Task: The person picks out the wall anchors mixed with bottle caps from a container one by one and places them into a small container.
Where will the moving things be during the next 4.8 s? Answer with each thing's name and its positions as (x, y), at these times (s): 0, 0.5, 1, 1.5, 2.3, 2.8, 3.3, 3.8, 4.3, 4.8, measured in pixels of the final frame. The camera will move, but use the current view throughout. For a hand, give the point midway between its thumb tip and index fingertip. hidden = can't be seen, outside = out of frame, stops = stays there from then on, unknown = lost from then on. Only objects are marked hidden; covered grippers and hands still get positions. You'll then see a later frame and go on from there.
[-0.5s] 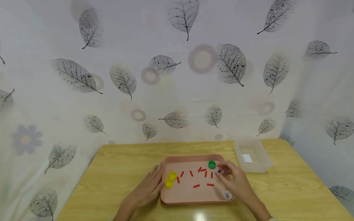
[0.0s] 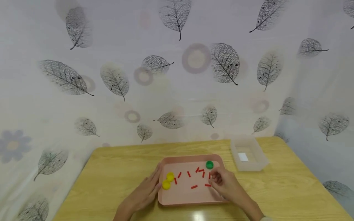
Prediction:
red wall anchor: (208, 185) (208, 185) (208, 185) (207, 184) (206, 180) (211, 168) (230, 151) (242, 149) (244, 150) (242, 159)
right hand: (209, 180) (206, 186) (206, 188) (207, 186) (206, 183) (211, 169) (232, 153) (244, 152) stops

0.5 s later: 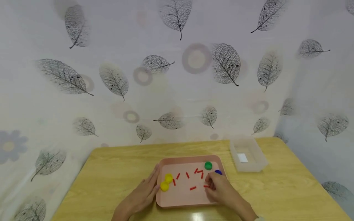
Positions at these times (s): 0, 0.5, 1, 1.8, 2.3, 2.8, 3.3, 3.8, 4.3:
red wall anchor: (206, 187) (206, 187) (207, 186) (206, 182) (211, 169) (231, 152) (243, 150) (245, 151) (242, 160)
right hand: (206, 187) (206, 189) (207, 188) (206, 184) (211, 170) (232, 154) (244, 153) stops

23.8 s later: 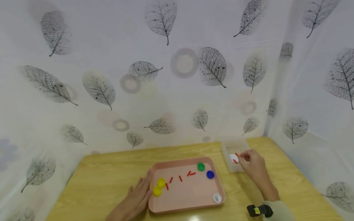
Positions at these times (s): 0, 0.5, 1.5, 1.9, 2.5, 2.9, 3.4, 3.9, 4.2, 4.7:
red wall anchor: (237, 155) hidden hidden (242, 160) stops
red wall anchor: (193, 174) (193, 174) (193, 174) (193, 174) (193, 174) (193, 174) (193, 176) (193, 179) (195, 176) (203, 166)
right hand: (240, 159) (239, 158) (227, 157) (217, 162) (200, 174) (196, 175) (193, 177) (195, 179) (197, 178) (203, 169)

